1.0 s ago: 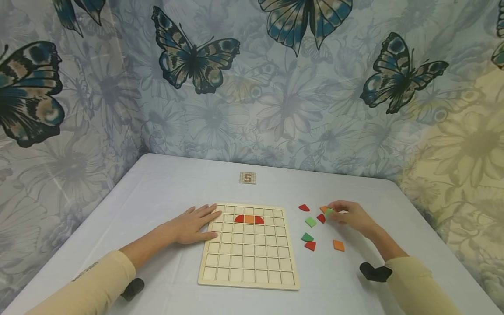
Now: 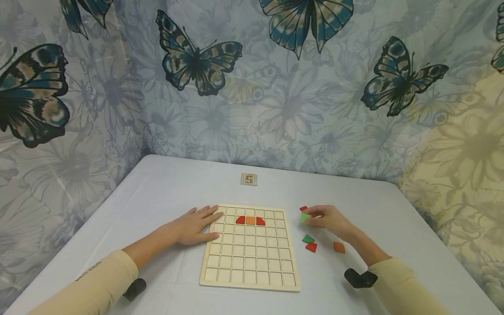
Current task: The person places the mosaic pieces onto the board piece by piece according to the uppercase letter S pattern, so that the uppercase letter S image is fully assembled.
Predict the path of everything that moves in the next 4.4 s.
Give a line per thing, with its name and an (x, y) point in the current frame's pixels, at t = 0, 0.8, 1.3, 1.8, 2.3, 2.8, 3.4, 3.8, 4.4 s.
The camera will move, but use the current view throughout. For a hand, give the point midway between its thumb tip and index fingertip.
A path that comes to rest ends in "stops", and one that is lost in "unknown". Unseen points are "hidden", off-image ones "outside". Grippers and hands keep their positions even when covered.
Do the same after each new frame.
light green square tile: (306, 217) (281, 222) (263, 224) (248, 226) (243, 228) stops
right hand: (311, 218) (287, 222) (269, 224) (256, 225) (250, 226) (247, 226) (253, 215) (281, 200) (307, 205)

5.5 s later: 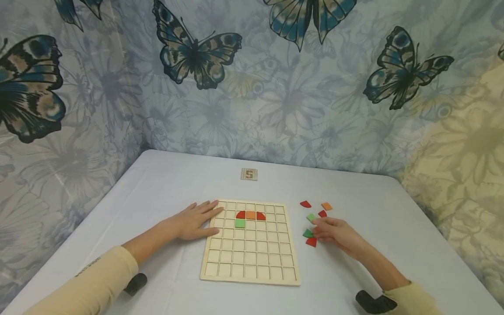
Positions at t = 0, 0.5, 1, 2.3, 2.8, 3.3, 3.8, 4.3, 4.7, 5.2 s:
red quarter-circle tile: (312, 242) (312, 242) (310, 243) (300, 233) (282, 233) (271, 233) (258, 233) (249, 231) (242, 233) (240, 233)
right hand: (319, 224) (316, 230) (314, 240) (303, 236) (286, 237) (274, 234) (265, 234) (255, 231) (248, 232) (247, 233)

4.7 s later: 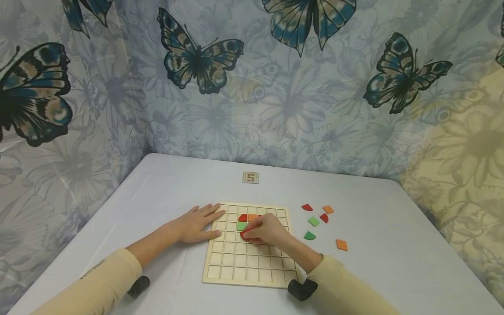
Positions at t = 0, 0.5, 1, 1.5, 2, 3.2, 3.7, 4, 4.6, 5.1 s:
orange square tile: (342, 245) (342, 245) (342, 245) (342, 245) (342, 245) (342, 245) (342, 245) (341, 246) (343, 245) (342, 233)
right hand: (250, 235) (249, 236) (251, 230) (274, 207) (306, 198) (348, 221) (348, 230) (346, 239) (344, 243) (343, 235)

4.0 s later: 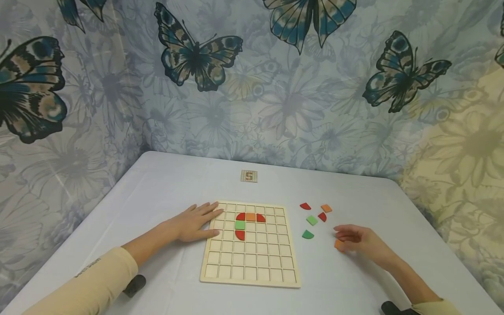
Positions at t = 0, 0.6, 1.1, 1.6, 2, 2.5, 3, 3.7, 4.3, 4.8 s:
orange square tile: (339, 245) (341, 244) (340, 232) (326, 229) (310, 226) (291, 226) (275, 229) (257, 234) (252, 234) (251, 235)
right hand: (344, 238) (342, 242) (341, 234) (331, 230) (315, 227) (296, 227) (280, 229) (262, 233) (257, 234) (256, 234)

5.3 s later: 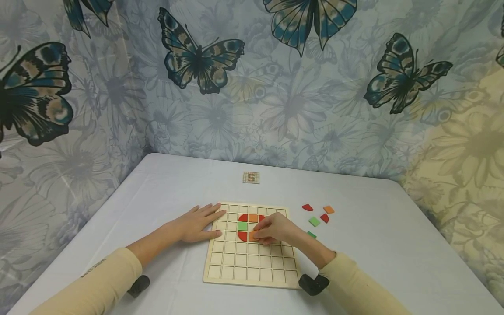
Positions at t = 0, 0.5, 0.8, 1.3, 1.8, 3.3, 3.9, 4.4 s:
right hand: (259, 235) (259, 235) (264, 229) (286, 217) (304, 213) (313, 233) stops

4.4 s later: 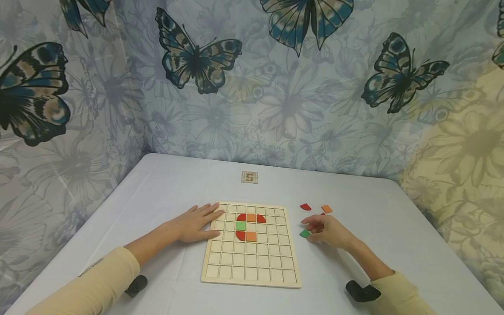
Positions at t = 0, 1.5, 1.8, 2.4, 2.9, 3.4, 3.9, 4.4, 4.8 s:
dark green quarter-circle tile: (305, 234) (302, 226) (301, 224) (300, 224) (291, 226) (276, 229) (267, 234) (262, 236) (261, 237)
right hand: (312, 232) (307, 226) (306, 225) (304, 224) (297, 225) (284, 229) (273, 234) (270, 235) (269, 236)

